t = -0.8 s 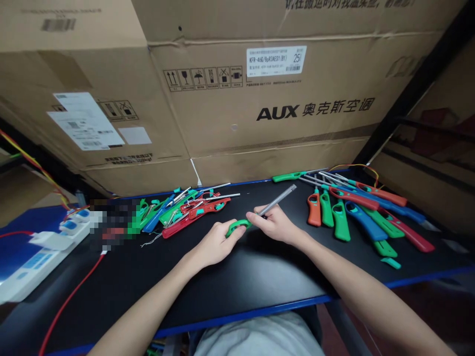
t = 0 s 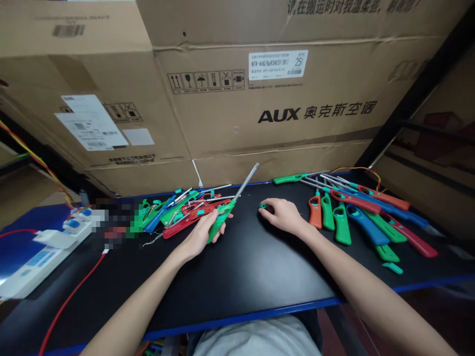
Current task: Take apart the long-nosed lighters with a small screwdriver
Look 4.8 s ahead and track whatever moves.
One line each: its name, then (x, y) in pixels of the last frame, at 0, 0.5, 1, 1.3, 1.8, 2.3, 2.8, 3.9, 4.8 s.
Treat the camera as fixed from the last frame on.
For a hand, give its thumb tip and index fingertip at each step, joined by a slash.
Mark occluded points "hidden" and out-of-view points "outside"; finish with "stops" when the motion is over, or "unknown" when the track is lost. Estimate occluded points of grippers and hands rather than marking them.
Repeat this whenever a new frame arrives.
green long-nosed lighter: (227, 210) (239, 218) (238, 218) (240, 219) (244, 231) (243, 231) (241, 228) (227, 214) (226, 211)
small teal collar: (263, 206) hidden hidden hidden (246, 216) stops
left hand: (218, 208)/(232, 220) (236, 228)/(240, 218) (235, 225)/(236, 218) (237, 226)/(238, 220) (242, 241)/(240, 231) (242, 239)/(241, 231) (239, 232)/(241, 223) (230, 216)/(233, 212) (223, 209)/(232, 209)
right hand: (260, 209)/(260, 206) (243, 218)/(240, 215) (242, 218)/(240, 217) (242, 221)/(242, 222) (262, 222)/(262, 220) (264, 224)/(262, 225) (264, 223)/(262, 224) (263, 223)/(261, 223) (247, 228)/(250, 233)

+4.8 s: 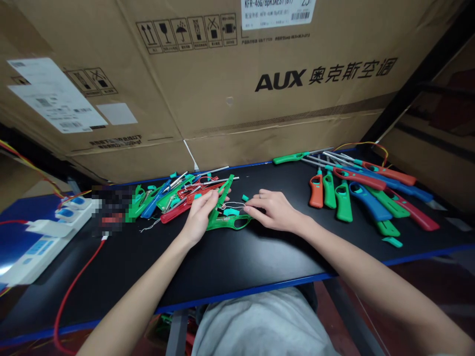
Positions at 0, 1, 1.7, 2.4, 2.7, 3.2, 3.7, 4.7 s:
green long-nosed lighter: (223, 194) (221, 199) (222, 207) (216, 206) (219, 206) (219, 205) (221, 204) (222, 199)
metal lighter tube with wires: (247, 205) (251, 203) (258, 197) (265, 182) (260, 190) (258, 200) (258, 202) (258, 205)
left hand: (219, 191)/(229, 191) (227, 203)/(223, 194) (230, 210)/(232, 210) (205, 196)/(206, 196) (216, 205)/(216, 205) (217, 211)/(218, 204) (219, 209)/(219, 203) (214, 191)/(218, 188)
right hand: (246, 210)/(249, 215) (251, 205)/(254, 213) (259, 198)/(258, 206) (270, 183)/(267, 190) (261, 193)/(260, 197) (256, 203)/(259, 200) stops

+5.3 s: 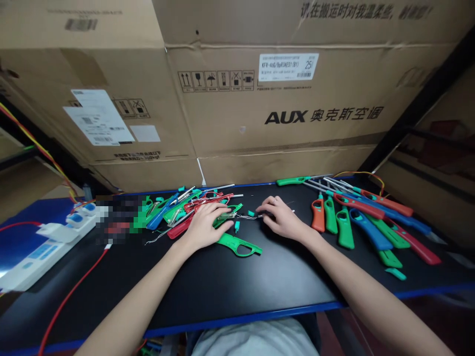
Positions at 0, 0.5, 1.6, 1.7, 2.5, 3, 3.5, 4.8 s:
green long-nosed lighter: (226, 216) (235, 217) (231, 207) (230, 207) (228, 208) (229, 211) hidden hidden
green long-nosed lighter: (296, 180) (296, 180) (296, 180) (296, 180) (285, 188) (268, 192) (240, 207) (242, 209)
green lighter casing half: (238, 245) (237, 224) (231, 214) (230, 214) (231, 214) (232, 216) (224, 222) (224, 222)
metal lighter tube with wires: (273, 215) (276, 215) (255, 201) stops
left hand: (233, 224)/(232, 213) (240, 226)/(237, 206) (232, 214)/(228, 209) (231, 214)/(228, 207) (230, 214)/(226, 208) (234, 219)/(233, 209) (228, 215)/(226, 221) (236, 221)/(231, 207)
right hand: (265, 216)/(257, 214) (270, 216)/(256, 214) (247, 233)/(234, 229) (244, 235)/(234, 225) (276, 198)/(269, 189) (265, 201)/(247, 198) (249, 213)/(251, 201) (262, 204)/(259, 201)

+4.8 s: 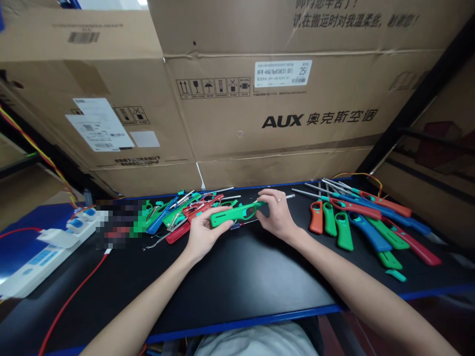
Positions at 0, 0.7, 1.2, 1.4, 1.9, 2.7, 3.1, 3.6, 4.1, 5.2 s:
green long-nosed lighter: (241, 212) (184, 231) (218, 261) (219, 262) stops
small purple-handled screwdriver: (240, 224) (247, 215) (262, 199) (256, 206) (254, 210) (252, 215) (251, 220) stops
left hand: (235, 224)/(230, 210) (168, 189)/(181, 197) (246, 243)/(249, 245) (247, 246)/(247, 255) (250, 244)/(246, 253) (250, 239)/(247, 250) (253, 242)/(247, 254) (252, 241)/(247, 252) stops
right hand: (260, 207)/(258, 204) (250, 219)/(248, 218) (258, 204)/(255, 190) (252, 215)/(259, 183) (247, 219)/(255, 195) (249, 222)/(252, 208) (254, 214)/(250, 214) (251, 217)/(247, 212) (256, 213)/(250, 204) (257, 218)/(247, 210)

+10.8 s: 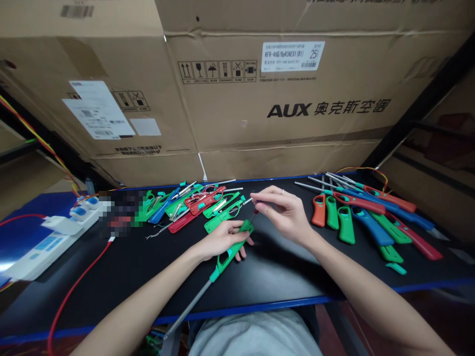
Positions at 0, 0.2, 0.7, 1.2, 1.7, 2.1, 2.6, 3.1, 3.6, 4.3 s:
green long-nosed lighter: (227, 255) (227, 256) (227, 255) (227, 255) (228, 256) (229, 259) (234, 256) (236, 256) (229, 251) (224, 244)
small purple-handled screwdriver: (256, 211) (255, 213) (257, 210) (258, 211) (261, 221) (261, 220) (261, 217) (262, 215) (263, 218) (264, 220)
left hand: (257, 234)/(252, 238) (258, 235)/(253, 237) (255, 233)/(253, 236) (255, 233)/(253, 235) (254, 233)/(254, 230) (257, 237)/(256, 231) (249, 230)/(255, 223) (248, 231)/(254, 219) (248, 227)/(252, 217) (245, 225)/(254, 220)
right hand: (258, 205)/(250, 198) (260, 206)/(247, 198) (258, 207)/(255, 201) (259, 205)/(258, 199) (247, 227)/(247, 225) (250, 224)/(254, 224) (251, 221)/(254, 222) (250, 221)/(253, 223) (255, 228)/(258, 227) (259, 227)/(259, 225)

